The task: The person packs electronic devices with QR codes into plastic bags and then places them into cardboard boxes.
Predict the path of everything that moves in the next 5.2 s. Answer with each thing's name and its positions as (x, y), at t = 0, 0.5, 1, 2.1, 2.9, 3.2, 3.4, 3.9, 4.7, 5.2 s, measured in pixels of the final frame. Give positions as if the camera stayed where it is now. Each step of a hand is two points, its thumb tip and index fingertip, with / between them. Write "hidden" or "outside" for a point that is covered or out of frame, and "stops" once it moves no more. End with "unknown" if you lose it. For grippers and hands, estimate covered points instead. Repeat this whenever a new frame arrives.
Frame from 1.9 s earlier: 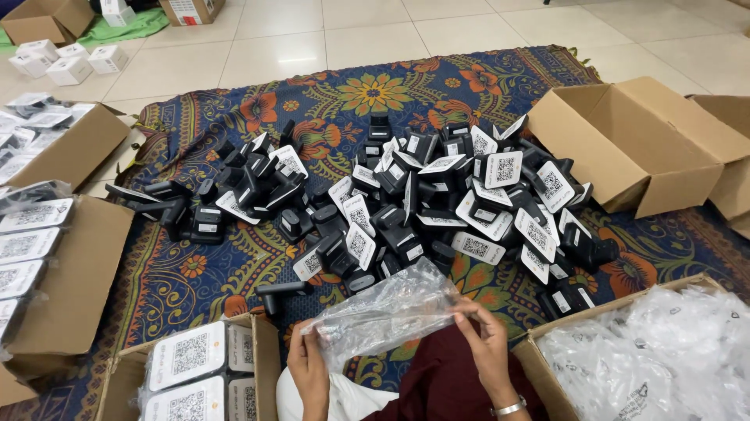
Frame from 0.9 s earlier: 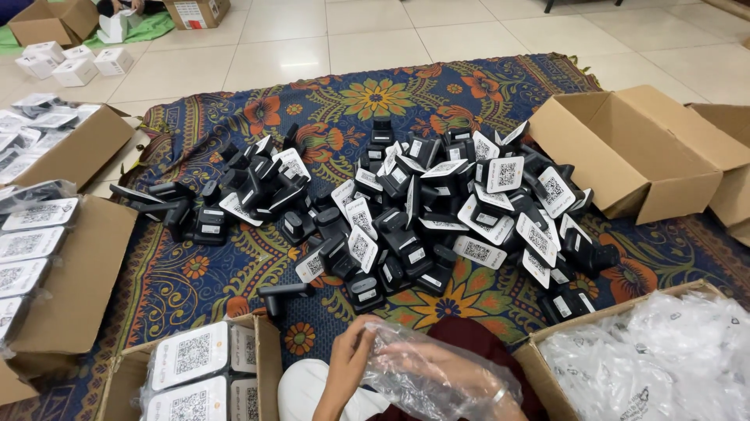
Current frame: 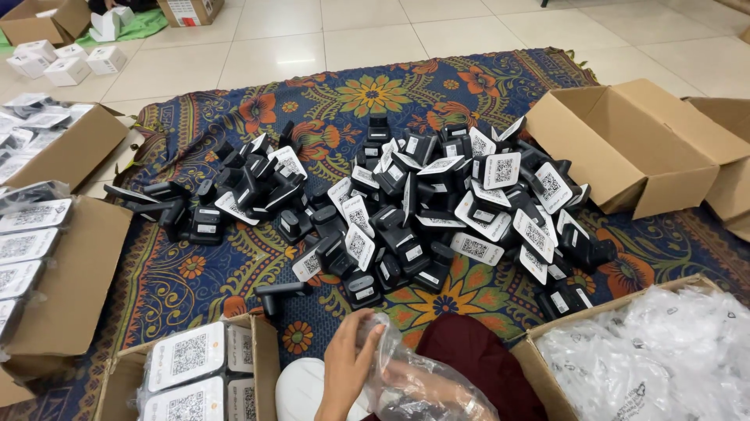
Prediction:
clear plastic bag: (420, 380) (407, 362) (367, 332) (346, 336) (359, 324) (331, 318) (322, 317) (323, 314) (332, 333) (343, 335)
black device with white QR code face: (361, 289) (361, 289) (361, 289) (361, 289) (361, 289) (361, 289) (361, 289) (351, 283) (377, 350) (384, 349)
left hand: (378, 325)/(369, 314) (337, 325)/(343, 326) (291, 325)/(298, 326) (411, 347)/(385, 314) (334, 330)/(337, 309) (314, 325)/(310, 304) (308, 324)/(305, 304) (310, 323)/(308, 303) (319, 342)/(316, 320) (329, 346)/(326, 321)
right hand: (390, 366)/(370, 358) (413, 353)/(386, 311) (448, 334)/(427, 289) (402, 376)/(400, 304) (433, 300)/(424, 297) (408, 295)/(401, 293) (388, 296)/(383, 293) (359, 304)/(350, 279) (393, 378)/(372, 329) (386, 380)/(391, 333)

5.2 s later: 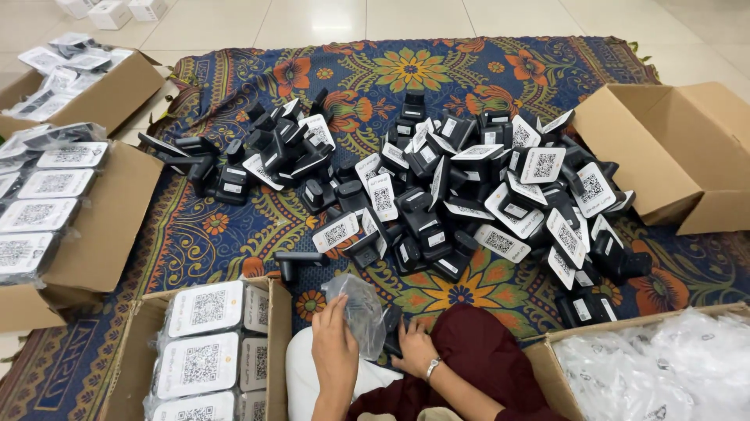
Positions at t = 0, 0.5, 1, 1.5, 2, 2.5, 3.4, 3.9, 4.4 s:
clear plastic bag: (360, 313) (357, 314) (395, 317) (380, 305) (374, 314) (388, 318) (385, 324) (389, 312) (386, 308)
black device with white QR code face: (395, 331) (402, 318) (456, 327) (411, 335) (383, 321) (383, 322) (384, 339) (389, 334) (386, 331)
left hand: (344, 322)/(344, 297) (338, 314)/(342, 295) (370, 312)/(382, 293) (369, 319)/(382, 293) (403, 332)/(417, 305) (421, 339)/(436, 306) (373, 306)/(386, 299) (352, 277)/(354, 273) (358, 310)/(339, 269)
right hand: (393, 360)/(403, 316) (411, 322)/(418, 306) (491, 298)/(469, 292) (440, 318)/(429, 319) (417, 332)/(416, 322) (397, 319)/(412, 324) (418, 305)/(406, 304) (432, 283)/(431, 278) (411, 300)/(431, 270)

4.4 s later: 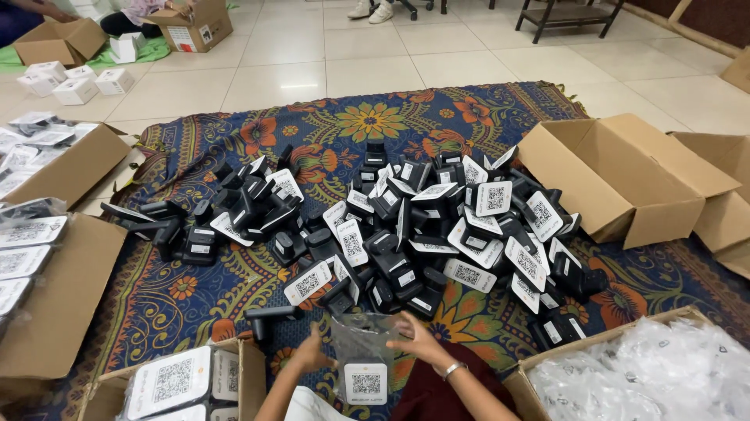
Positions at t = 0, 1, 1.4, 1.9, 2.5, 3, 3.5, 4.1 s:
clear plastic bag: (364, 357) (367, 368) (370, 373) (382, 376) (345, 326) (254, 400) outside outside
black device with white QR code face: (366, 381) (366, 384) (368, 384) (382, 378) (345, 328) (256, 401) outside outside
left hand: (337, 362)/(314, 320) (359, 339)/(359, 337) (365, 337)/(355, 320) (388, 359)/(376, 350) (329, 356)/(321, 348) outside/(236, 420) outside outside
right hand: (386, 345)/(405, 311) (366, 347)/(366, 333) (368, 341)/(376, 336) (393, 348)/(394, 357) (354, 351)/(355, 330) (286, 408)/(277, 367) outside outside

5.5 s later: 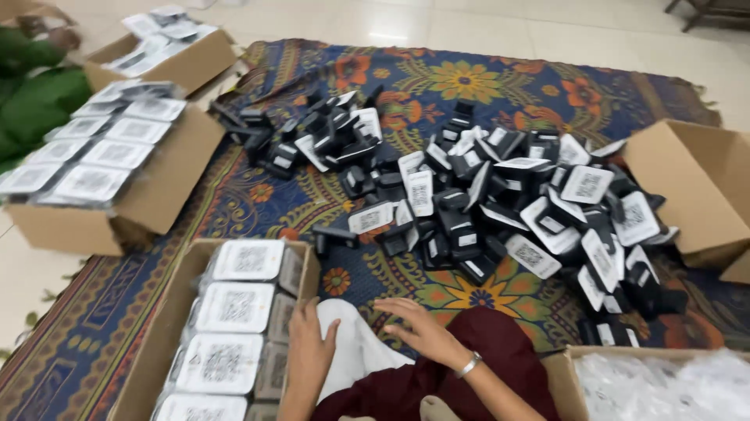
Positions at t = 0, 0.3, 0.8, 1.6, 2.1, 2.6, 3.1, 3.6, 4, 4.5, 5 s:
clear plastic bag with black print: hidden hidden hidden (607, 371) (536, 295) (433, 294) (440, 325) (402, 289) (381, 270) (401, 278) (439, 305)
left hand: (334, 321)/(310, 300) (475, 328)/(467, 298) (581, 406)/(597, 380) (586, 352)/(604, 342) (486, 257)/(503, 242) (408, 259)/(410, 254) (427, 280)/(412, 262) (362, 271)/(372, 266) (340, 283)/(346, 273) (353, 285)/(357, 275) (392, 295)/(403, 293)
right hand: (386, 331)/(376, 307) (518, 327)/(516, 304) (606, 391)/(629, 374) (583, 372)/(610, 355) (586, 369)/(614, 340) (435, 315)/(461, 263) (471, 290)/(465, 290) (490, 290)/(486, 285) (445, 299)/(428, 299) (469, 310)/(449, 302) (458, 311)/(444, 287)

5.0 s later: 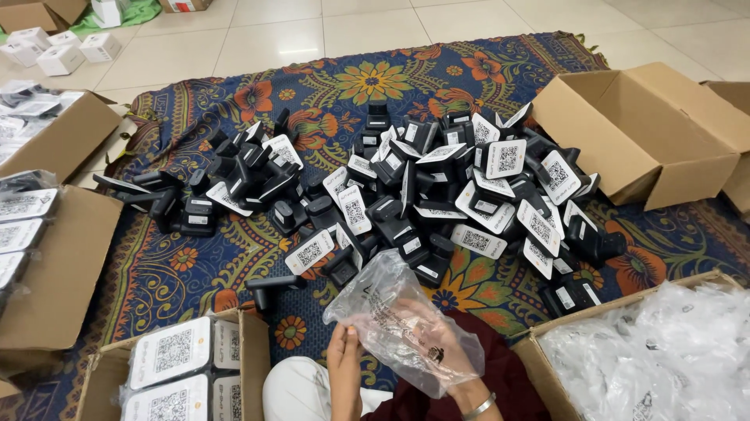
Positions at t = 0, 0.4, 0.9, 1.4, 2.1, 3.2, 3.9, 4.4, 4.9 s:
clear plastic bag with black print: (401, 325) (409, 334) (413, 349) (419, 365) (364, 308) (387, 281) (377, 311) (301, 318) (297, 303)
left hand: (353, 327)/(365, 321) (355, 329)/(362, 314) (324, 314)/(335, 300) (360, 310)/(363, 313) (298, 274)/(297, 275) (347, 251)/(325, 231) (362, 313)/(360, 294) (261, 305)/(262, 293) (268, 298)/(270, 298)
right hand: (417, 330)/(400, 306) (424, 345)/(392, 314) (411, 326)/(385, 319) (388, 339)/(367, 325) (399, 339)/(402, 284) (424, 307)/(440, 271) (376, 336)/(386, 290) (338, 303)/(337, 294) (305, 265)/(302, 270)

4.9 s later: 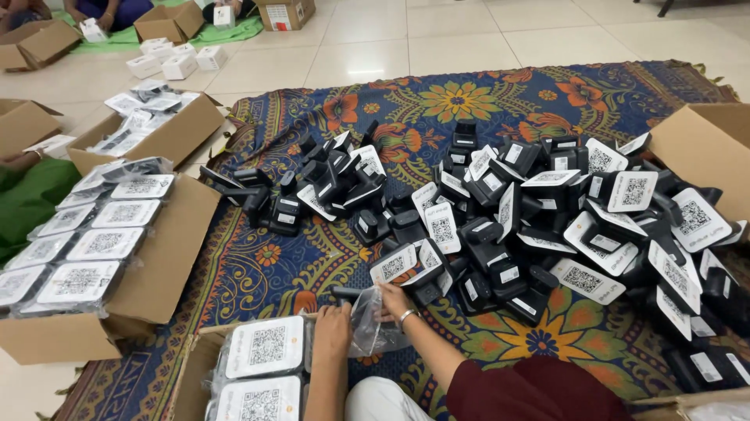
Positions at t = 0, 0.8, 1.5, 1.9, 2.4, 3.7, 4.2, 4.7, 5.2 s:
clear plastic bag with black print: (375, 324) (413, 376) (416, 358) (392, 296) (418, 283) (408, 316) (415, 302) (438, 321) (444, 354)
black device with white QR code face: (348, 295) (436, 350) (450, 331) (484, 322) (526, 335) (477, 331) (464, 325) (447, 328) (451, 361)
left hand: (346, 314)/(348, 314) (374, 351)/(378, 345) (398, 301)/(393, 306) (387, 250)/(390, 228) (408, 267)/(409, 266) (446, 303)/(445, 296) (476, 347)/(484, 317) (498, 366)/(515, 344) (491, 357)/(501, 330)
right hand: (379, 283)/(374, 288) (449, 362)/(445, 363) (463, 334)/(449, 352) (493, 336)/(471, 324) (529, 359)/(499, 348) (486, 337)/(478, 345) (487, 333)/(472, 342) (452, 357)/(459, 341) (455, 358)/(459, 351)

